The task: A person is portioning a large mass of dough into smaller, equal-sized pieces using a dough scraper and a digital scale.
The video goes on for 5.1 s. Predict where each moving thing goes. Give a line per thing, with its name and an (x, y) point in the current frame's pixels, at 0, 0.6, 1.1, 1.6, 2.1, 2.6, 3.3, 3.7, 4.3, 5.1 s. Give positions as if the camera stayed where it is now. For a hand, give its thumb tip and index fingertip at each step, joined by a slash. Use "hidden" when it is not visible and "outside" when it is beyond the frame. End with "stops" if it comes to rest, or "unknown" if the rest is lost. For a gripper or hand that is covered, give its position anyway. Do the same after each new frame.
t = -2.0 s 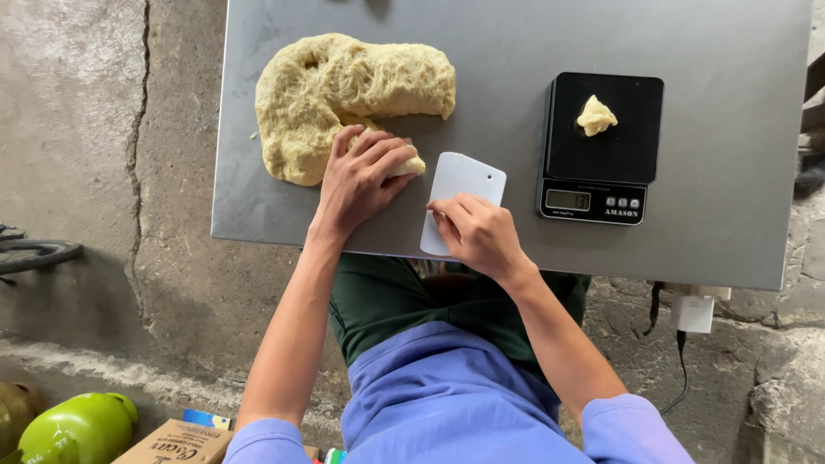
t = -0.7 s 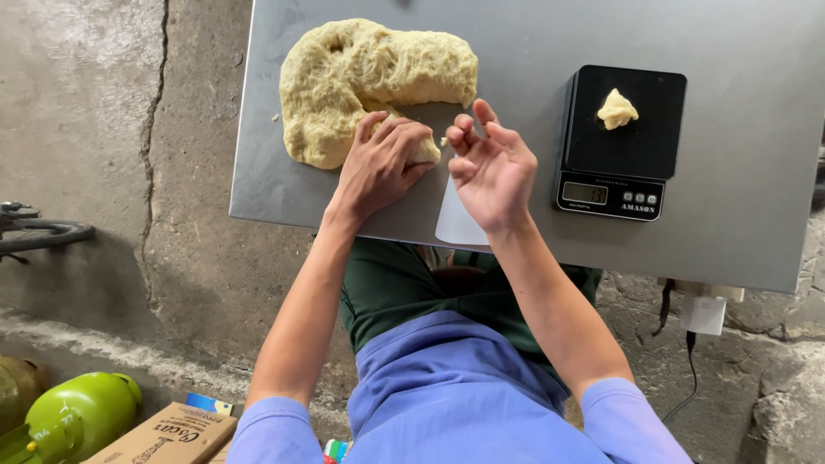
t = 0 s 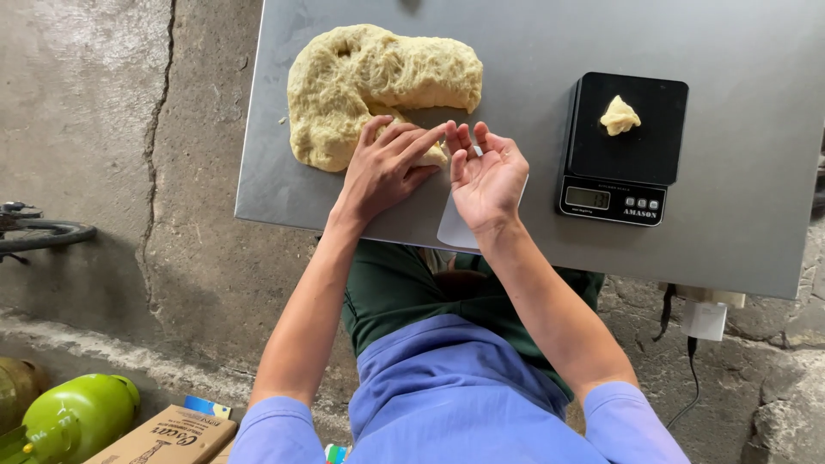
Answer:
white plastic dough scraper: (474, 206) (474, 206) (474, 206) (474, 206) (483, 212) (515, 218) (518, 155) (474, 145) (447, 154) (438, 152)
left hand: (440, 164)/(444, 125) (439, 162)/(438, 149) (437, 161)/(434, 146) (437, 163)/(439, 154) (438, 190)/(444, 125) (453, 154)/(455, 131) (434, 163)/(437, 126) (429, 159)/(432, 142) (431, 168)/(431, 148) (424, 169)/(425, 147)
right hand: (491, 136)/(479, 128) (486, 138)/(476, 133) (461, 172)/(442, 143) (471, 193)/(449, 162) (472, 255)/(469, 218) (505, 219)/(516, 197) (542, 137)/(544, 121) (489, 125)/(491, 92) (445, 138)/(446, 92) (432, 138)/(431, 96)

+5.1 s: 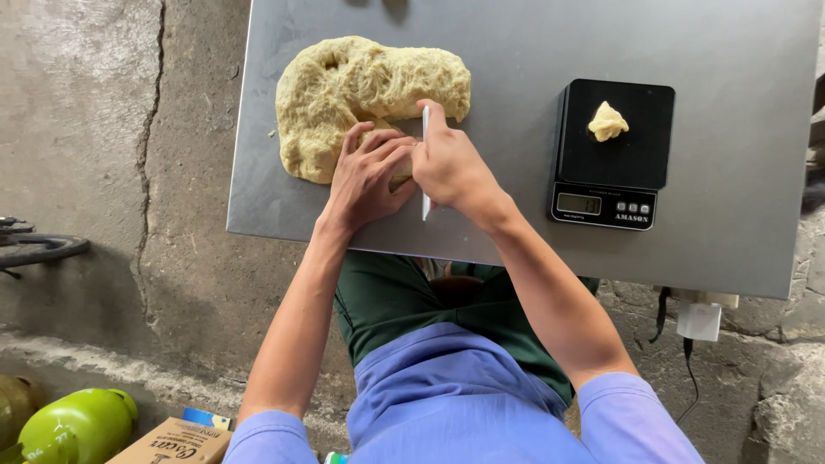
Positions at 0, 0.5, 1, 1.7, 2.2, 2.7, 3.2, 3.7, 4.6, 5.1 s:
white plastic dough scraper: (425, 162) (422, 153) (430, 185) (504, 208) (471, 195) stops
small dough chunk: hidden hidden hidden (433, 184) (433, 184) (433, 184) (563, 145) (619, 126) stops
right hand: (419, 148)/(417, 106) (417, 134)/(416, 100) (433, 166)/(429, 133) (518, 196)/(511, 147) (476, 190)/(500, 149) (435, 194)/(443, 177) (554, 154)/(577, 136) (633, 135)/(633, 117) (463, 190)/(456, 182) (460, 191)/(452, 183)

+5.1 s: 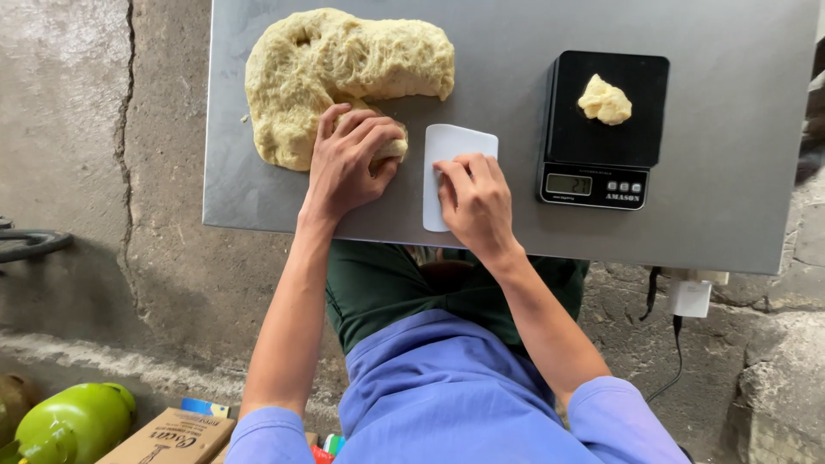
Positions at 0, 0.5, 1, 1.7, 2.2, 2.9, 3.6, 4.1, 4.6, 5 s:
white plastic dough scraper: (460, 178) (458, 181) (443, 203) (466, 205) (467, 214) (480, 202) (480, 193) (476, 190) (497, 168) (467, 160)
left hand: (398, 159)/(399, 138) (394, 158)/(399, 133) (393, 157)/(398, 133) (397, 163)/(402, 140) (398, 165)/(402, 139) (412, 138)/(427, 105) (427, 160)/(427, 136) (431, 144)/(423, 125) (402, 149)/(418, 118) (405, 156)/(406, 129)
right hand: (446, 175)/(438, 167) (426, 212)/(430, 167) (431, 249)/(425, 201) (486, 207)/(472, 197) (474, 212)/(474, 214) (496, 210)/(487, 205) (489, 200)/(490, 200) (484, 198)/(485, 202) (504, 195)/(503, 209) (476, 158)/(473, 146)

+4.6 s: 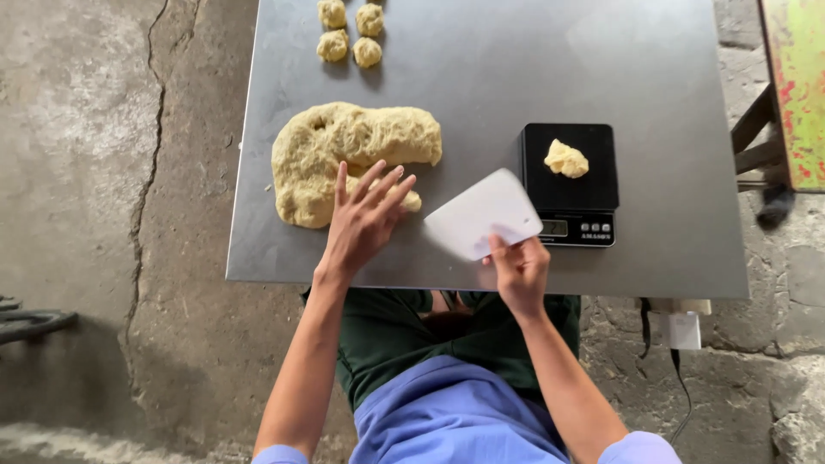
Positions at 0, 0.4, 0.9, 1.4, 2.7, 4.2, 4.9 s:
white plastic dough scraper: (485, 215) (458, 208) (422, 211) (411, 209) (419, 236) (458, 233) (458, 233)
small oblong dough piece: hidden hidden hidden hidden (423, 205) (428, 201) (556, 172)
left hand: (403, 206)/(415, 179) (405, 212)/(405, 189) (404, 212)/(405, 197) stops
right hand: (493, 237)/(494, 250) (466, 207)/(462, 198) (423, 203)/(420, 186) (406, 196)/(408, 175) (416, 234)/(417, 213) (433, 211)/(437, 203) (543, 181)/(548, 166)

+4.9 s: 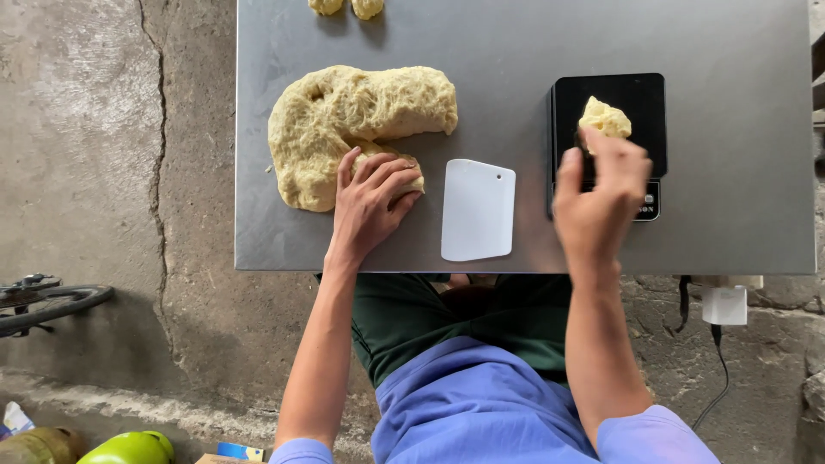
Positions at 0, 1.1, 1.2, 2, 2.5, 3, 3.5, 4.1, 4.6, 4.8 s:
white plastic dough scraper: (478, 210) (478, 210) (478, 210) (478, 210) (478, 210) (469, 260) (534, 239) (522, 226) stops
small oblong dough piece: (592, 138) (596, 141) (596, 141) (524, 169) (434, 214) (429, 201) (438, 200) (448, 198) stops
left hand: (420, 192)/(418, 176) (420, 192)/(418, 177) (419, 193)/(417, 177) (425, 210)/(419, 176) (442, 218)/(440, 199) (432, 203)/(438, 187) (437, 202)/(460, 187) (455, 204)/(452, 194) (454, 202)/(457, 186) (453, 203)/(459, 192)
right hand: (575, 150)/(582, 133) (464, 215)/(455, 203) (525, 186)/(517, 177) (533, 177)/(540, 164) (456, 214)/(464, 190) (505, 279)/(461, 248) (532, 251)/(541, 234) (524, 227)/(530, 216) stops

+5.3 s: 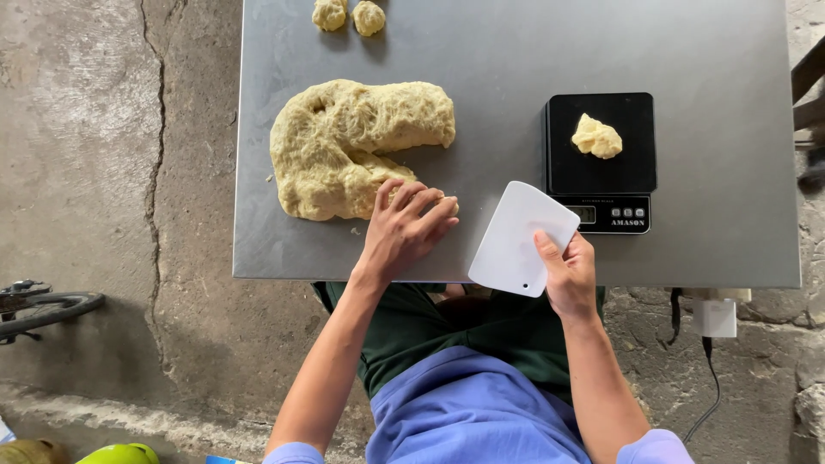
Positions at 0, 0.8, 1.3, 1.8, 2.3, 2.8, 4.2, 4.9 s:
white plastic dough scraper: (523, 238) (521, 239) (486, 222) (466, 217) (452, 198) (510, 233) (477, 232) (477, 232)
small oblong dough piece: (446, 206) (446, 205) (444, 204) (438, 201) (435, 196) (426, 184) stops
tiny dough bit: hidden hidden hidden hidden hidden (447, 200) (445, 200) (580, 155)
left hand: (452, 213)/(454, 203) (440, 209)/(449, 198) (443, 208)/(444, 199) (444, 209)/(444, 207) (436, 202)/(439, 200) (425, 192)/(430, 185) stops
right hand: (532, 228)/(529, 232) (529, 229)/(527, 234) (490, 201)/(492, 210) (469, 203)/(469, 195) (453, 177)/(464, 175) (519, 217)/(523, 212) (446, 210)/(457, 188) (575, 161)/(589, 153)

